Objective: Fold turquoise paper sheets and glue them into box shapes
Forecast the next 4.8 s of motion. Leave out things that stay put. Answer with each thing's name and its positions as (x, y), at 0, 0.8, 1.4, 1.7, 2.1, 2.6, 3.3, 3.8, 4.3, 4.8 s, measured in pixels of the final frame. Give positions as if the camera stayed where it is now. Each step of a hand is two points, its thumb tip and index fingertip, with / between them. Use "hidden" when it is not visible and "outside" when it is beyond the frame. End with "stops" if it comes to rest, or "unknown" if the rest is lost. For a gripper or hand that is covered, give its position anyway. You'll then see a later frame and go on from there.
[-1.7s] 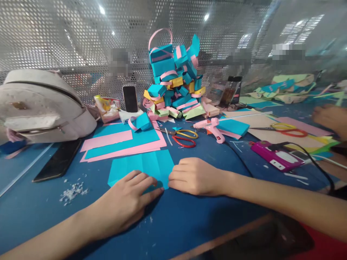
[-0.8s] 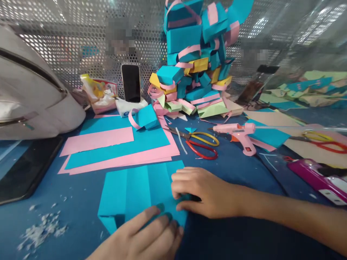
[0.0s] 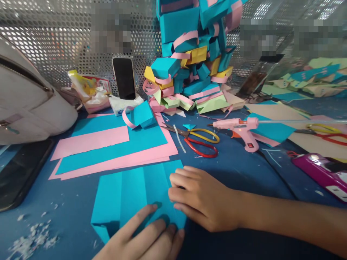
creased turquoise paper sheet: (140, 201) (140, 198) (141, 197) (143, 196) (145, 194) (149, 191) (145, 199) (140, 202) (139, 197) (139, 197)
left hand: (170, 249)/(183, 236) (166, 248)/(184, 233) (162, 249)/(187, 235) (164, 245)/(188, 233) (167, 243)/(189, 230) (166, 242)/(190, 228) (153, 256)/(192, 227) outside/(183, 243) (166, 249)/(182, 237) (166, 258)/(181, 239)
right hand: (176, 206)/(178, 204) (175, 198)/(176, 198) (196, 235)/(183, 222) (198, 233)/(177, 219) (208, 213)/(188, 205) (215, 200)/(199, 195) outside/(184, 249) (189, 237)/(185, 216) (182, 226)/(185, 221) (182, 220)/(181, 213)

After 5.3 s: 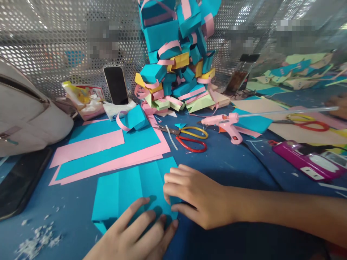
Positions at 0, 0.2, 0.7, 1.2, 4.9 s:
creased turquoise paper sheet: (136, 193) (135, 193) (136, 192) (137, 191) (135, 209)
right hand: (174, 209)/(172, 204) (174, 209)/(172, 204) (172, 193)/(170, 188) (193, 197)/(180, 192) (174, 215)/(163, 203)

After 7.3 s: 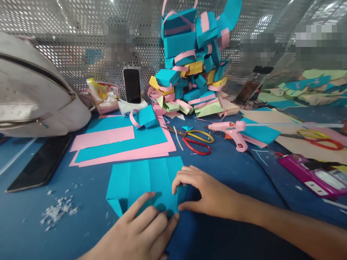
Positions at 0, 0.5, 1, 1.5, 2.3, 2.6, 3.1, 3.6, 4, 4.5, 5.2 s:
creased turquoise paper sheet: (145, 186) (146, 186) (145, 184) (147, 186) (148, 193) (148, 193) (149, 194) (149, 200) (147, 204) (147, 208) (148, 210)
left hand: (174, 248)/(179, 217) (170, 246)/(180, 216) (166, 247)/(179, 219) (168, 245)/(178, 218) (117, 214)/(115, 207) (124, 204)/(118, 204) (128, 203)/(126, 202) (122, 207)/(125, 201) (115, 209)/(111, 211) (102, 259)/(105, 231) (110, 242)/(110, 239)
right hand: (176, 208)/(178, 196) (173, 191)/(178, 187) (180, 193)/(176, 190) (198, 192)/(202, 194) (179, 198)/(180, 192) (175, 199)/(179, 194) (169, 198)/(175, 191) (176, 199)/(180, 194) (182, 205)/(190, 198) (198, 234)/(188, 209) (193, 231)/(194, 221)

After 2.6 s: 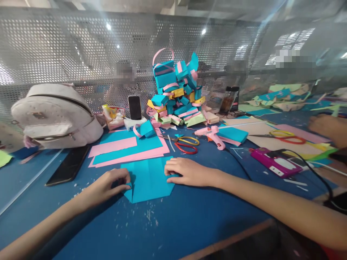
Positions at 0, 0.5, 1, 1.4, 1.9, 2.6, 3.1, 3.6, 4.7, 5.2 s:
creased turquoise paper sheet: (148, 178) (149, 179) (149, 182) (147, 183) (147, 185) (147, 182) (142, 171) (148, 165) (138, 172) (147, 185)
left hand: (131, 185)/(127, 187) (134, 184)/(133, 186) (130, 185)/(132, 184) (126, 184)/(122, 191) (118, 215)/(119, 201) (123, 202)/(123, 200) (115, 170)/(113, 161) (121, 160)/(119, 143) (126, 165)/(125, 157) (142, 136)/(132, 129)
right hand: (167, 181)/(171, 179) (163, 182)/(167, 178) (167, 179)/(171, 179) (170, 180)/(178, 180) (182, 200)/(177, 187) (177, 196)/(178, 190) (171, 155)/(175, 151) (170, 139)/(167, 137) (138, 209)/(132, 157) (137, 185)/(133, 148)

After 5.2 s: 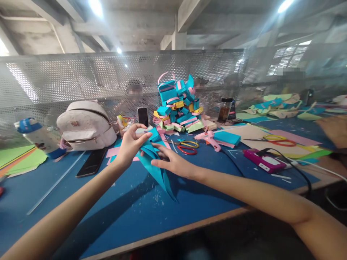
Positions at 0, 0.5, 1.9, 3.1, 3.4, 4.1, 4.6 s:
creased turquoise paper sheet: (157, 165) (159, 155) (165, 171) (163, 179) (161, 178) (156, 154) (154, 154)
left hand: (154, 132)/(147, 130) (140, 144)/(140, 135) (143, 134)/(144, 130) (144, 173)/(147, 167) (140, 166)/(148, 164) (130, 151)/(142, 153) (128, 141)/(129, 137)

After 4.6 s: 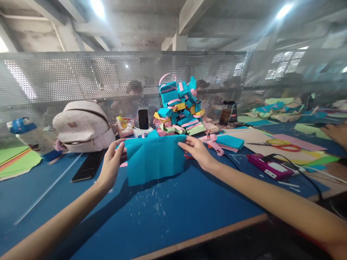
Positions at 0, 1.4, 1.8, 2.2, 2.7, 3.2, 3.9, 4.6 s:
creased turquoise paper sheet: (156, 159) (164, 176) (165, 179) (164, 179) (161, 179) stops
left hand: (128, 144)/(129, 140) (145, 187)/(146, 178) (149, 196)/(154, 185) (158, 211)/(170, 190) (157, 218)/(167, 189) (148, 211)/(163, 191) (150, 229)/(165, 198) (155, 238)/(168, 207)
right hand: (178, 143)/(176, 140) (185, 174)/(201, 174) (186, 179)/(201, 178) (189, 176)/(181, 164) (183, 208)/(167, 187) (183, 210)/(166, 195) (185, 215)/(167, 200) (178, 211)/(166, 203)

